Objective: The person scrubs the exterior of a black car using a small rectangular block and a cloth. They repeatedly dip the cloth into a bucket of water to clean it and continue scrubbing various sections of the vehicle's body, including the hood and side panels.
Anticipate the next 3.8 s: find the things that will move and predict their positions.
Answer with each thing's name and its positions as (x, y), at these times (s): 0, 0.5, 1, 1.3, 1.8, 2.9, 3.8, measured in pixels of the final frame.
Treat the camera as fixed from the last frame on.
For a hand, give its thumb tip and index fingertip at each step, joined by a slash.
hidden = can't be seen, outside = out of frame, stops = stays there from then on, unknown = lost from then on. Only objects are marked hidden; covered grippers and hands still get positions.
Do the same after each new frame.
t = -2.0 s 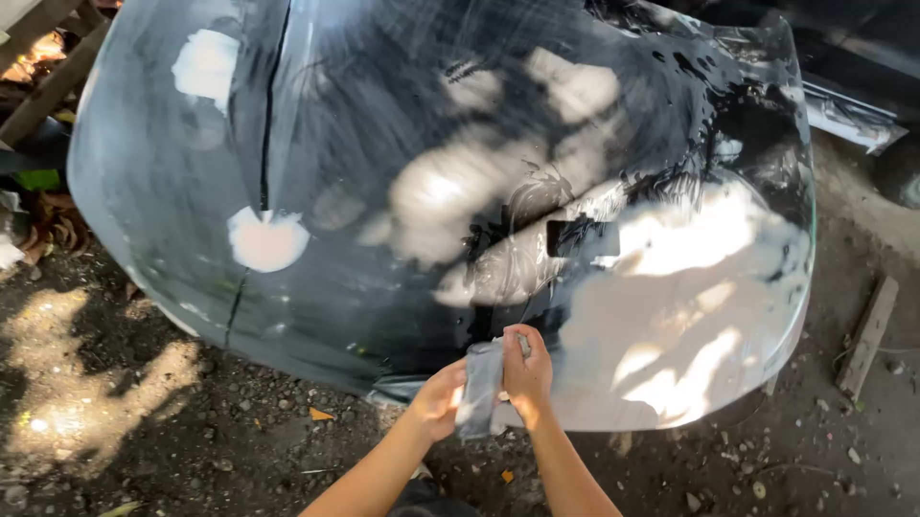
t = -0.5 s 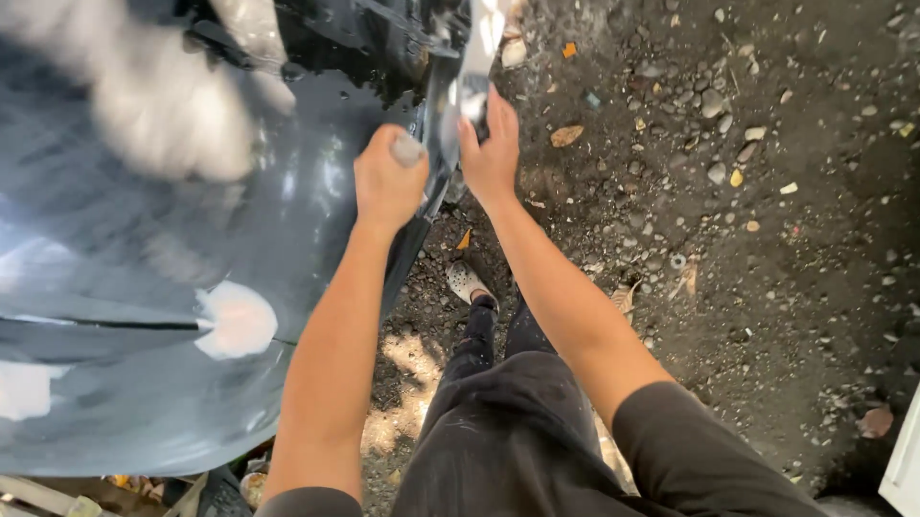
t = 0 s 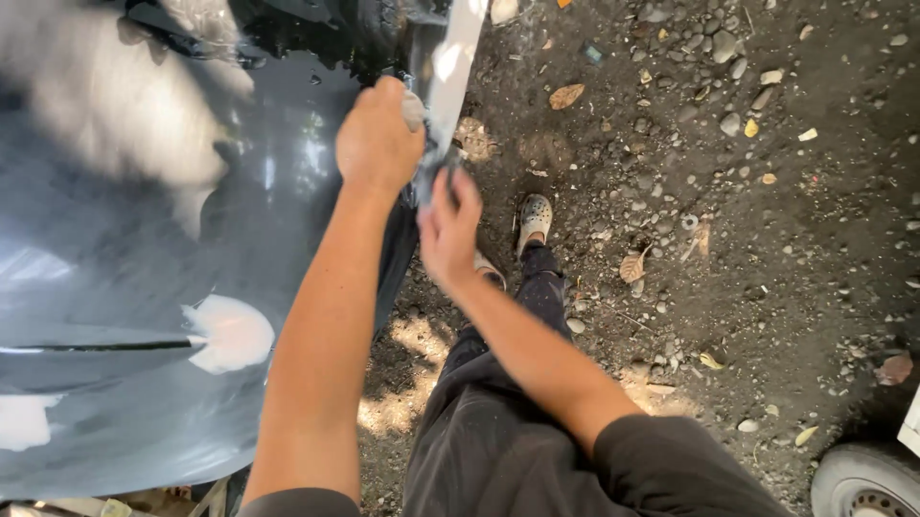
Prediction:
dark gray sanding block: (436, 178) (435, 115) (444, 100) (464, 70) (446, 154) (448, 114) (447, 143)
crumpled beige cloth: (411, 111) (219, 114) (223, 106) (222, 107) (225, 102) (230, 110) (236, 106)
left hand: (418, 123)/(397, 99) (244, 110)/(184, 80) (248, 105)/(188, 73) (247, 106)/(187, 75) (251, 102)/(195, 72) (259, 112)/(206, 89) (263, 110)/(209, 86)
right hand: (428, 208)/(442, 172) (436, 143)/(447, 108) (440, 125)/(463, 88) (449, 109)/(466, 72) (437, 186)/(446, 156) (469, 121)/(460, 118) (440, 159)/(453, 130)

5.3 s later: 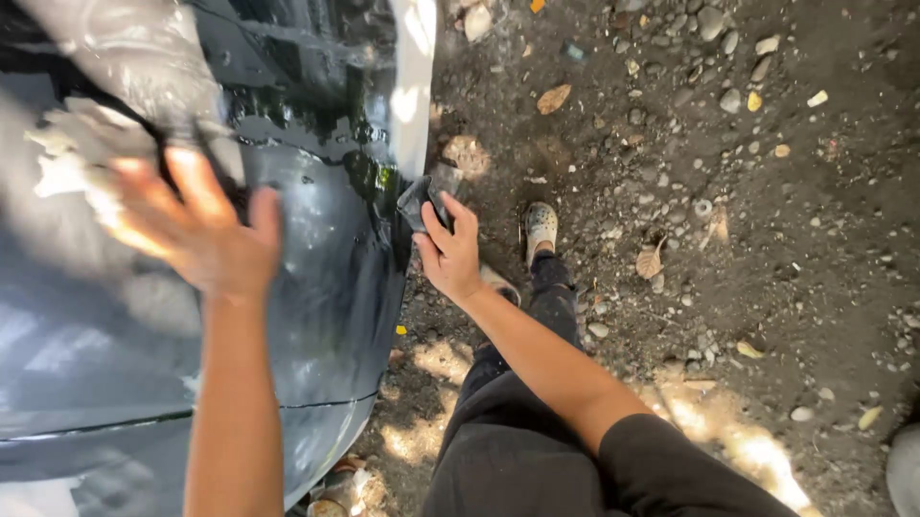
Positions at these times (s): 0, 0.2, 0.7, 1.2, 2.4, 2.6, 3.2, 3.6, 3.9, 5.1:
dark gray sanding block: (425, 203) (440, 117) (524, 61) (537, 119) (444, 126) (432, 185) (446, 90) (510, 217) (516, 178) (312, 324)
crumpled beige cloth: (92, 155) (148, 155) (148, 155) (148, 155) (148, 155) (148, 155) (148, 155) (148, 155) (148, 155) (280, 440)
left hand: (269, 203)/(172, 157) (393, 242)/(355, 188) (430, 270)/(415, 211) (457, 159)/(437, 73) (401, 319)/(388, 264) (399, 317)/(387, 263) (414, 283)/(386, 220) (447, 188)/(434, 105) (443, 283)/(427, 218) (281, 437)/(297, 433)
right hand: (418, 220)/(422, 192) (423, 155)/(433, 120) (511, 87)/(534, 52) (530, 124)/(548, 100) (434, 162)/(446, 130) (426, 205)/(428, 176) (438, 129)/(442, 91) (501, 234)/(515, 207) (506, 186)/(518, 150) (314, 330)/(270, 304)

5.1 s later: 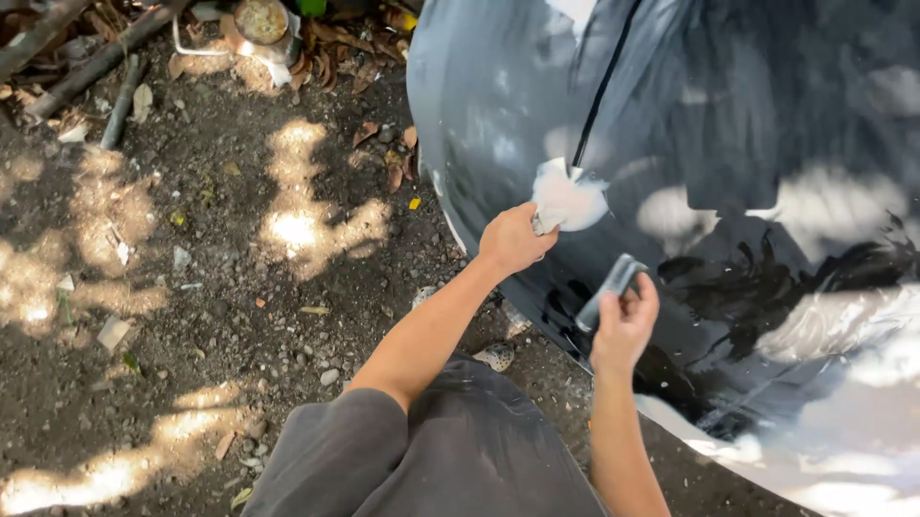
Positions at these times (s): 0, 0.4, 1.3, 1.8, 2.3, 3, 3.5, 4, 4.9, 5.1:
dark gray sanding block: (609, 292) (603, 326) outside outside outside outside outside outside outside outside
crumpled beige cloth: (545, 217) (568, 256) (750, 349) outside outside (844, 487) outside outside outside outside
left hand: (556, 230)/(538, 226) (585, 269)/(578, 250) (787, 379)/(784, 355) outside outside (868, 482)/(859, 479) outside outside (844, 403)/(788, 394) (824, 401)/(768, 409)
right hand: (610, 295)/(640, 277) (598, 329)/(635, 315) outside outside outside outside outside outside outside outside

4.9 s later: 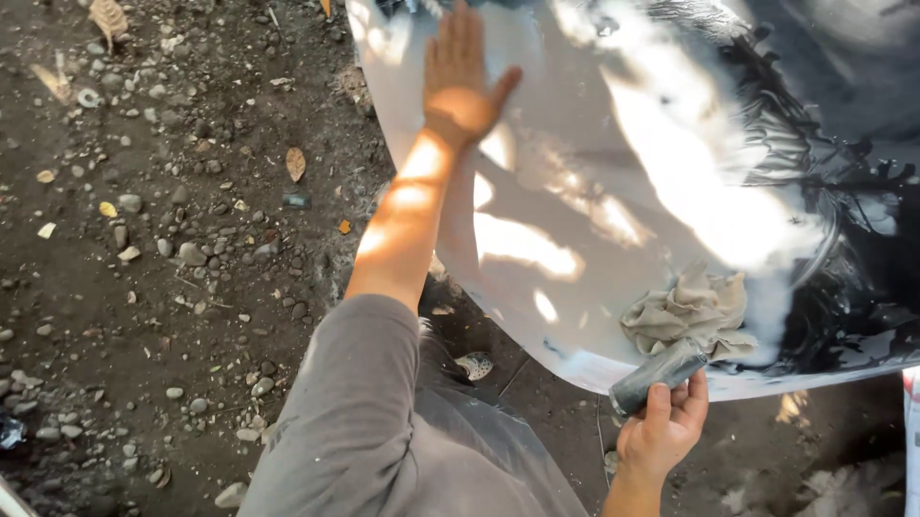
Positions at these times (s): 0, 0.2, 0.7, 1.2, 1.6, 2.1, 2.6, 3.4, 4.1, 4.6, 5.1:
dark gray sanding block: (657, 375) (657, 371) (663, 370) (655, 369) (638, 356) (643, 376) (640, 393) (520, 317) (427, 242) (435, 259) (403, 226)
crumpled beige cloth: (690, 313) (690, 313) (690, 313) (690, 313) (690, 313) (690, 313) (690, 313) (690, 313) (466, 264) (579, 159) (569, 163)
left hand: (520, 76)/(478, 15) (505, 63)/(446, 16) (564, 105)/(526, 32) (547, 252)/(525, 182) (444, 109)/(392, 67) (492, 250)/(443, 207) (472, 241)/(419, 207) (535, 335)/(501, 300) (459, 259)/(457, 259) (448, 260)/(446, 252) (428, 234)/(424, 230)
right hand: (659, 384)/(694, 362) (660, 380)/(696, 359) (664, 380)/(704, 358) (656, 375)/(694, 353) (637, 365)/(674, 340) (641, 387)/(673, 354) (639, 405)/(668, 370) (590, 385)/(601, 345) (463, 272)/(470, 253) (575, 174)/(585, 166) (568, 176)/(579, 169)

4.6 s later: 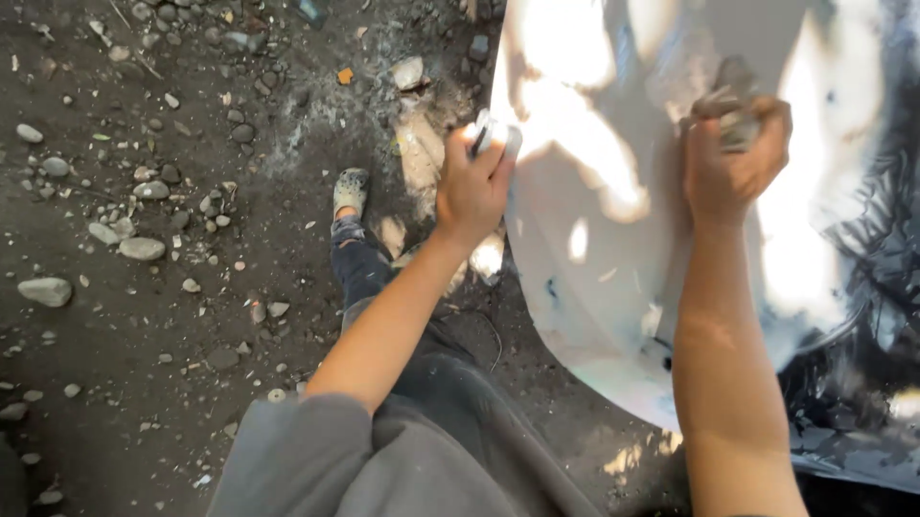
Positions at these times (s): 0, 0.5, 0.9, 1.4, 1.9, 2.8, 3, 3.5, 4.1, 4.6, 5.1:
dark gray sanding block: (489, 136) (484, 71) (498, 112) (482, 51) (486, 68) (495, 99) (487, 107) (485, 55) (492, 72) (496, 132) (465, 203)
crumpled beige cloth: (729, 109) (709, 111) (712, 107) (711, 108) (711, 102) (706, 106) (708, 108) (704, 110) (704, 109) (774, 119) (752, 138)
left hand: (505, 145)/(504, 137) (508, 99)/(499, 94) (500, 117)/(497, 108) (510, 80)/(503, 53) (491, 110)/(497, 90) (499, 135)/(497, 124) (502, 131)/(500, 112) (498, 98)/(493, 68) (498, 114)/(506, 82) (494, 157)/(507, 129) (473, 230)/(469, 199)
right hand: (711, 125)/(733, 120) (696, 125)/(717, 122) (695, 121)/(720, 119) (698, 123)/(725, 115) (695, 123)/(720, 120) (690, 121)/(719, 118) (691, 119)/(718, 117) (687, 119)/(713, 115) (684, 118)/(714, 113) (744, 109)/(806, 97) (514, 154)/(531, 81)

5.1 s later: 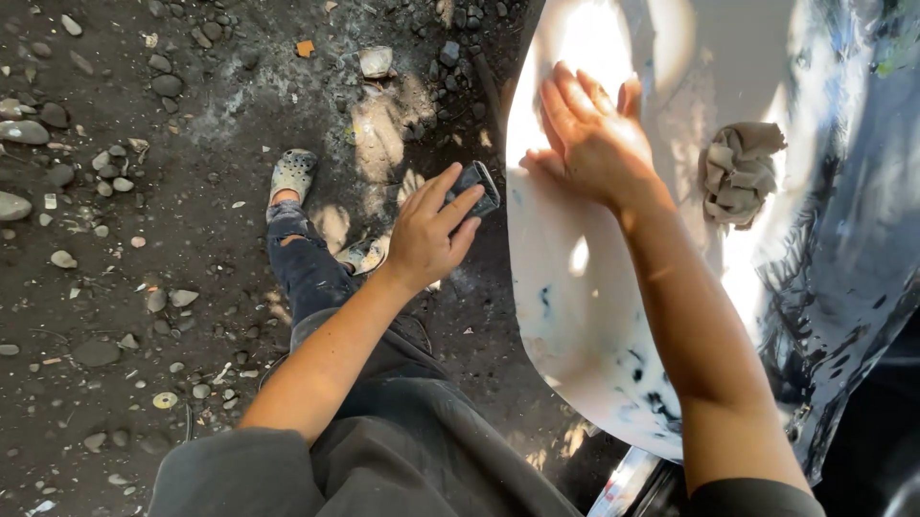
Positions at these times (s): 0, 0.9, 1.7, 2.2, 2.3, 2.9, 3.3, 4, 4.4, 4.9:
dark gray sanding block: (473, 192) (451, 178) (589, 185) (583, 112) (579, 90) (561, 123) (569, 78) (564, 69) (565, 79) (541, 159)
left hand: (476, 222)/(479, 188) (463, 204)/(453, 167) (545, 221)/(545, 165) (541, 218)/(531, 154) (534, 235)/(528, 165) (527, 239)/(495, 161) stops
right hand: (531, 150)/(557, 80) (507, 192)/(531, 131) (570, 215)/(602, 149) (578, 143)/(575, 103) (572, 123)/(570, 83) (561, 139)/(553, 125) (564, 134)/(550, 114) (562, 132)/(546, 107) (561, 131)/(548, 111) (559, 171)/(537, 153)

